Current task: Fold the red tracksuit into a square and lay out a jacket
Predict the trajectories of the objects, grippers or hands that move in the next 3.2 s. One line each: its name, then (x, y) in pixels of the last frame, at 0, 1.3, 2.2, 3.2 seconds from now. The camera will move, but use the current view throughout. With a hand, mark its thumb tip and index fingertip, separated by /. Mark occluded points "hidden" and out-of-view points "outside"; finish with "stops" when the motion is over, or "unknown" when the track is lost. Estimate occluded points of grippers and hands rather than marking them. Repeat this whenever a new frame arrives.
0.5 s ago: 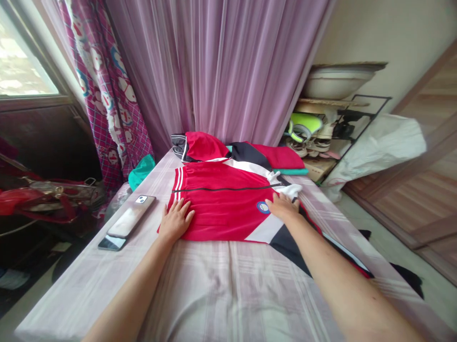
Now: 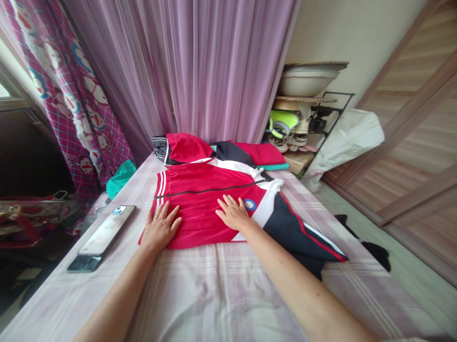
left hand: (179, 218)/(178, 207) (177, 222)/(173, 208) (170, 226)/(173, 214) (174, 212)/(174, 202)
right hand: (218, 209)/(219, 198) (266, 196)/(266, 190) (240, 199)/(240, 190) (249, 197)/(250, 189)

